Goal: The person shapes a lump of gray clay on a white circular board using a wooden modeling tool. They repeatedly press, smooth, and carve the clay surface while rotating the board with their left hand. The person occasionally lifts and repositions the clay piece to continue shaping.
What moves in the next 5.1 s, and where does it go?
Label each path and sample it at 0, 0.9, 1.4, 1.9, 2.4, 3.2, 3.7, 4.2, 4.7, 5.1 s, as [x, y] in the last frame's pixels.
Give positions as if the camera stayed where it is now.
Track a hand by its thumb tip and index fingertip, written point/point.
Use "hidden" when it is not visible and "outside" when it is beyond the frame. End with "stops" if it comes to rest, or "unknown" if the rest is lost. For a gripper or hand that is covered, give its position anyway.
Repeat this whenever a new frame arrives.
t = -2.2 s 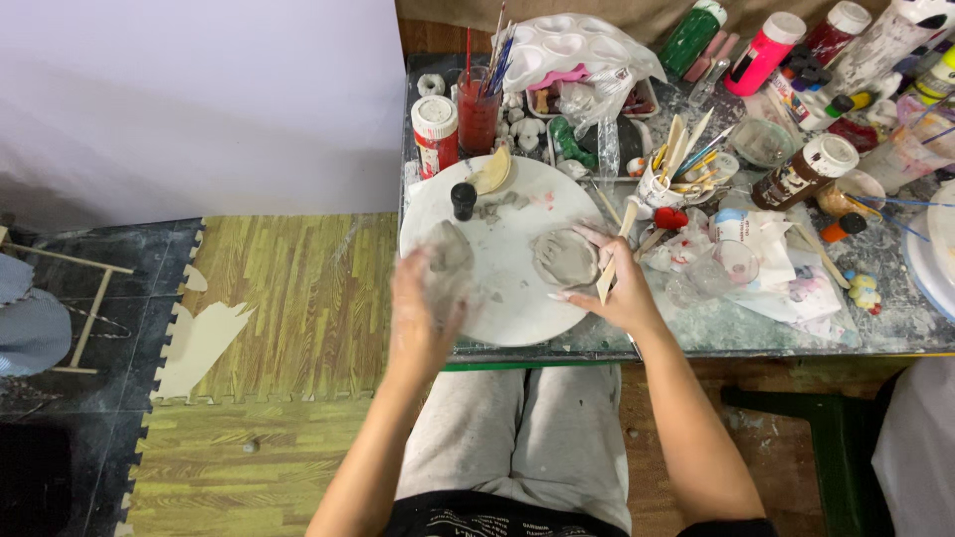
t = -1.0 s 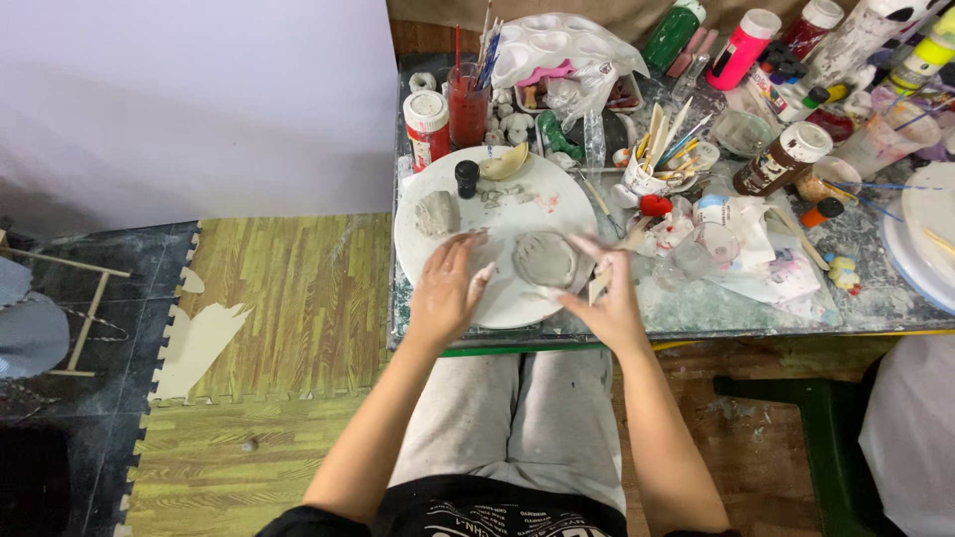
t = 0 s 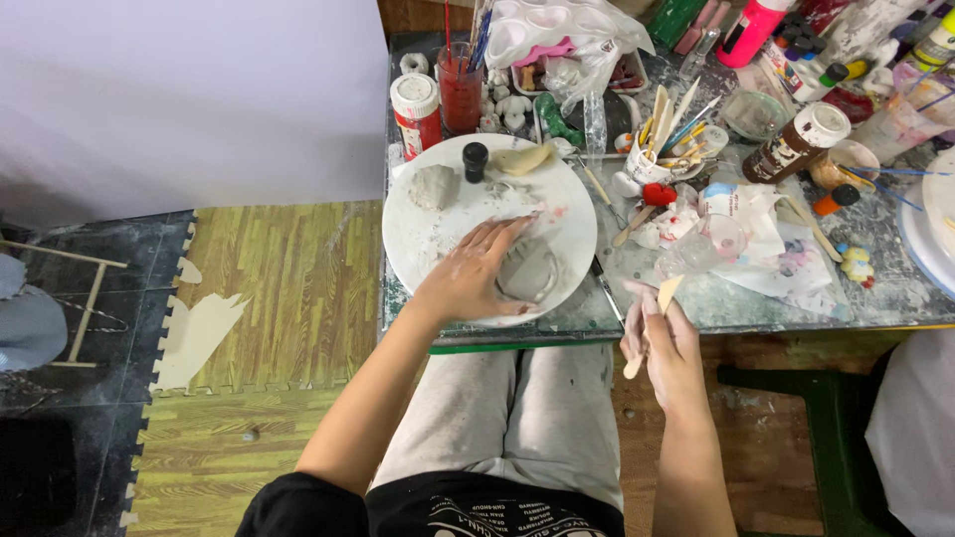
wooden modeling tool: [651, 325] [575, 255] [554, 246] [557, 241] [555, 246] [549, 248] [544, 256] [554, 243] [534, 257] [576, 265]
flat round gray clay piece: [527, 270] [510, 273] [517, 273] [524, 272] [518, 273] [516, 278] [508, 274] stops
left hand: [530, 311]/[526, 212] [515, 317]/[493, 220] [520, 313]/[505, 218] [525, 314]/[506, 220] [523, 316]/[505, 220] [518, 320]/[503, 222] [516, 311]/[492, 224] [518, 312]/[491, 226] [514, 317]/[489, 227] [518, 331]/[484, 228]
right hand: [648, 307]/[633, 287] [584, 245]/[587, 245] [541, 255]/[545, 242] [542, 244]/[545, 230] [538, 253]/[542, 238] [535, 254]/[541, 238] [528, 261]/[539, 253] [533, 248]/[543, 240] [523, 261]/[534, 251] [551, 263]/[562, 261]

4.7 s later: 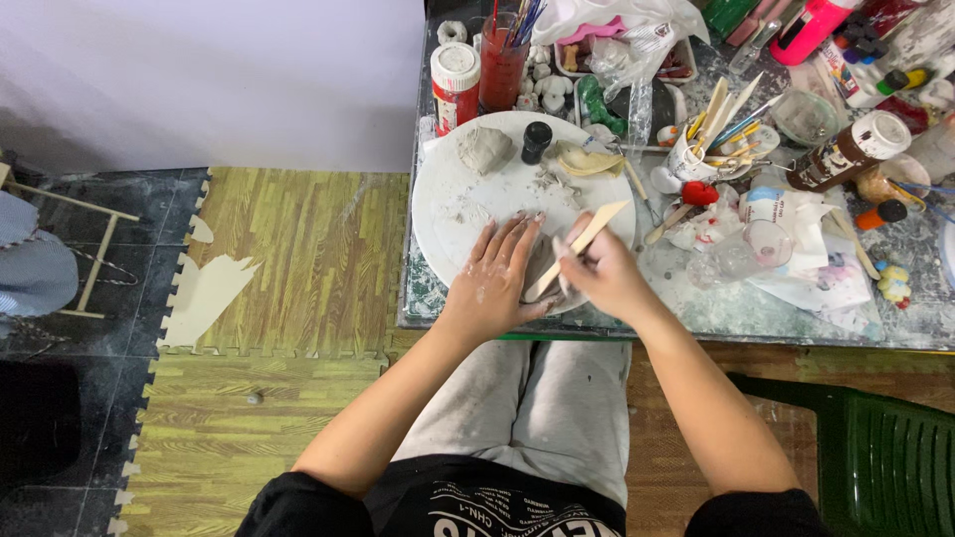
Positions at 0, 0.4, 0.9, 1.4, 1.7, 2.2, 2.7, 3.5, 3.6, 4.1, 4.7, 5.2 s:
wooden modeling tool: [575, 251] [620, 263] [601, 303] [650, 266] [597, 239] [578, 234] [568, 213] [555, 227] [563, 214] [558, 209] [593, 228] [592, 231]
flat round gray clay piece: [545, 268] [540, 268] [541, 265] [540, 269] [553, 264] [533, 264] [525, 265] [520, 263] [516, 262] stops
left hand: [548, 310]/[533, 216] [552, 326]/[529, 217] [554, 322]/[529, 214] [563, 319]/[525, 208] [567, 301]/[535, 203] [542, 299]/[527, 211] [540, 299]/[527, 212] [539, 299]/[511, 200] [534, 298]/[509, 197] stops
right hand: [562, 254]/[575, 245] [593, 259]/[606, 258] [585, 296]/[603, 293] [628, 258]/[636, 260] [581, 239]/[587, 235] [559, 239]/[568, 234] [550, 227]/[554, 225] [542, 234]/[549, 230] [549, 224]/[550, 217] [539, 215]/[545, 206] [571, 231]/[579, 227] [569, 239]/[574, 232]

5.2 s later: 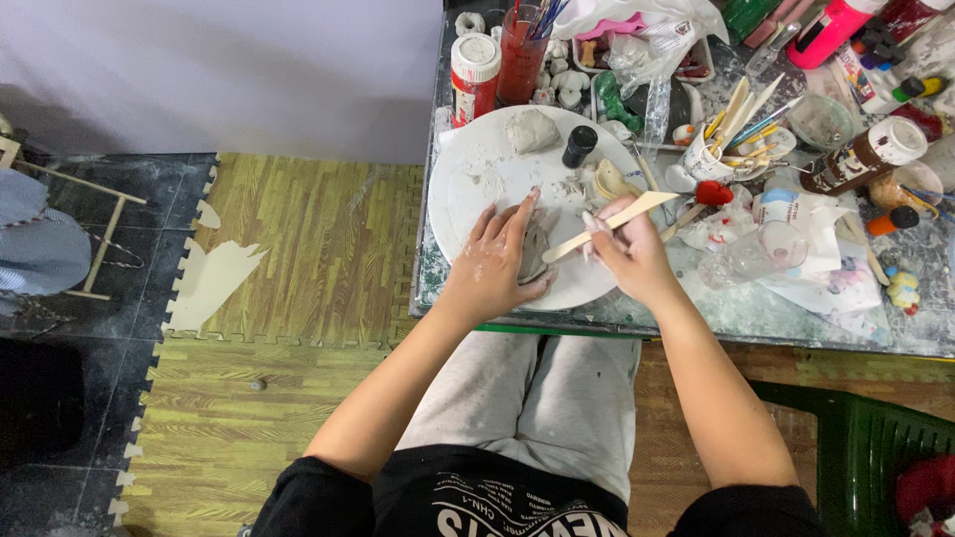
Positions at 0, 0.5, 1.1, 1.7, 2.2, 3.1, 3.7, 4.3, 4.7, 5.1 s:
wooden modeling tool: [606, 225] [601, 238] [610, 223] [608, 205] [598, 198] [623, 273] [552, 308] [577, 292] [580, 289] [589, 293]
flat round gray clay piece: [527, 251] [525, 251] [525, 250] [524, 250] [525, 252] [535, 257] [539, 257] [543, 257] [549, 255] [551, 257]
left hand: [550, 282]/[531, 190] [546, 284]/[529, 192] [549, 279]/[529, 188] [547, 278]/[527, 188] [547, 280]/[528, 188] [526, 297]/[491, 216] [522, 313]/[483, 250] [541, 324]/[497, 257] [549, 326]/[502, 264] [551, 326]/[505, 265]
right hand: [583, 232]/[588, 226] [579, 246]/[590, 235] [592, 224]/[601, 218] [586, 204]/[593, 203] [577, 193]/[585, 192] [610, 266]/[610, 268] [529, 309]/[535, 295] [559, 294]/[557, 281] [572, 296]/[573, 285] [583, 296]/[588, 292]

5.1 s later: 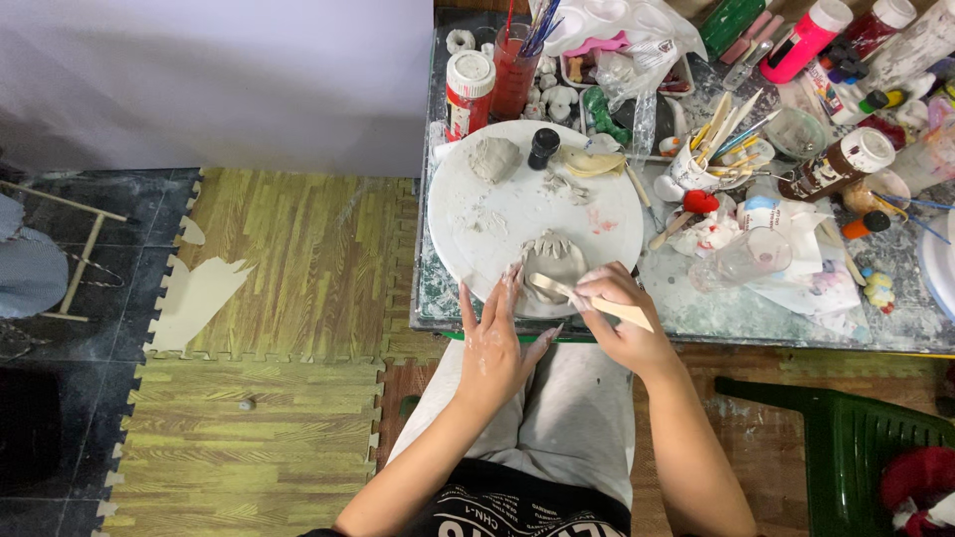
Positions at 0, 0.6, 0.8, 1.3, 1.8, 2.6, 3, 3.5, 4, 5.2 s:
wooden modeling tool: [591, 301] [611, 280] [618, 270] [640, 253] [604, 251] [617, 245] [632, 243] [599, 289] [588, 274] [596, 305]
left hand: [553, 335]/[509, 275] [553, 338]/[511, 275] [554, 337]/[512, 276] [557, 340]/[514, 281] [546, 332]/[503, 277] [544, 336]/[503, 279] [551, 337]/[508, 281] [529, 293]/[487, 234] [527, 304]/[493, 238] [532, 325]/[504, 270]
right hand: [586, 304]/[590, 301] [605, 282]/[605, 280] [607, 274]/[611, 271] [619, 259]/[620, 256] [601, 253]/[595, 246] [603, 253]/[600, 246] [614, 244]/[615, 240] [584, 283]/[593, 281] [576, 266]/[583, 271] [583, 298]/[592, 302]

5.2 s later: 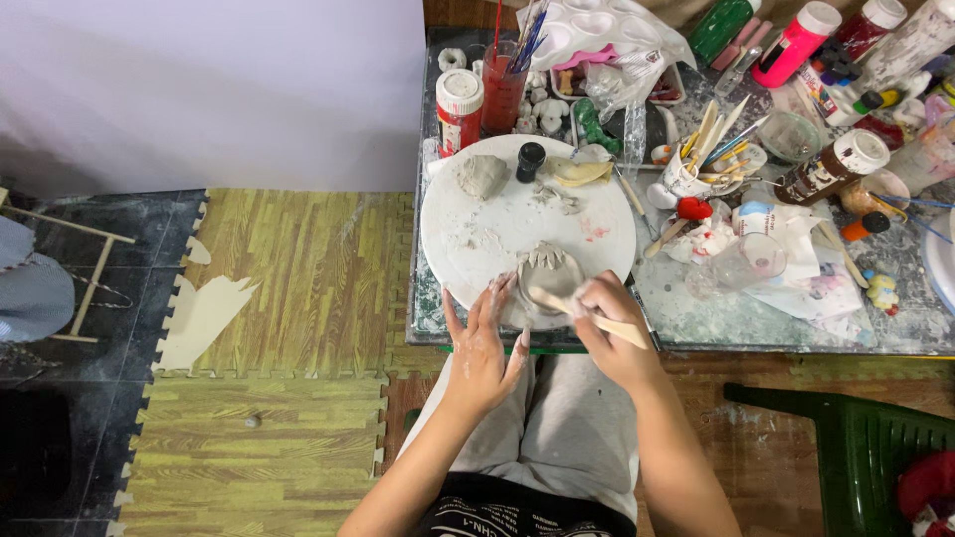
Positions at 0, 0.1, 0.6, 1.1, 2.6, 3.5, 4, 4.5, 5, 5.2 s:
wooden modeling tool: [588, 316] [602, 320] [598, 298] [610, 303] [595, 297] [605, 309] [620, 290] [621, 275] [606, 252] [609, 241]
right hand: [575, 309]/[584, 312] [588, 307]/[599, 312] [593, 297]/[596, 299] [598, 294]/[602, 300] [589, 295]/[591, 299] [597, 294]/[607, 308] [607, 282]/[616, 297] [608, 270]/[617, 279] [596, 244]/[597, 246] [592, 234]/[597, 239]

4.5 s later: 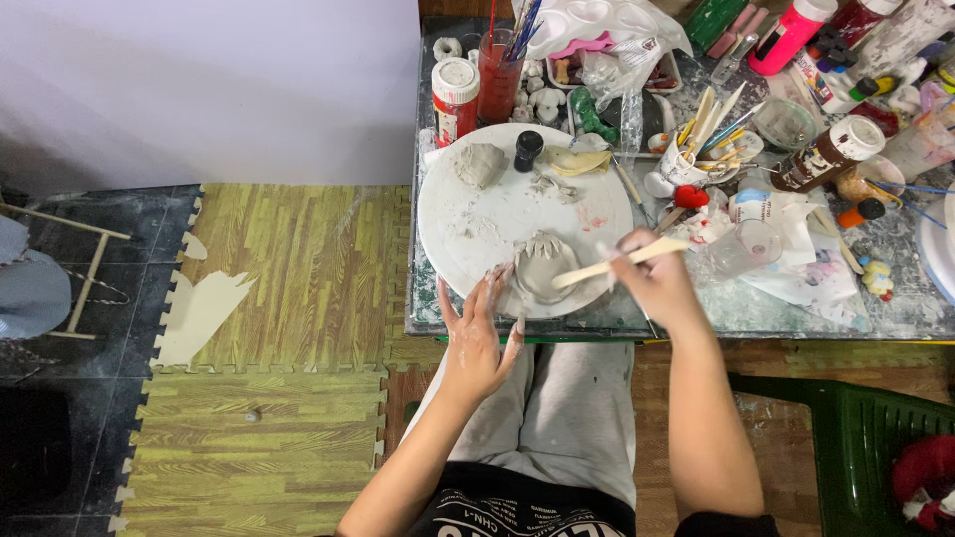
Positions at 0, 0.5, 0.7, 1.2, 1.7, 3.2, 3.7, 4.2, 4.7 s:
wooden modeling tool: [619, 263] [604, 240] [607, 228] [574, 243] [572, 239] [566, 233] [573, 227] [577, 228] [558, 236]
flat round gray clay piece: [545, 267] [539, 268] [539, 268] [533, 268] [525, 266] stops
left hand: [520, 327]/[488, 276] [515, 322]/[477, 268] [513, 321]/[478, 268] [513, 322]/[471, 259] [537, 310]/[488, 228] [540, 298]/[511, 208] stops
right hand: [606, 258]/[615, 266] [594, 232]/[595, 233] [590, 222]/[595, 226] [569, 234]/[571, 232] [559, 228]/[561, 231] [550, 222]/[557, 232] [558, 213]/[560, 222] [567, 219]/[573, 225] [548, 226]/[557, 232]

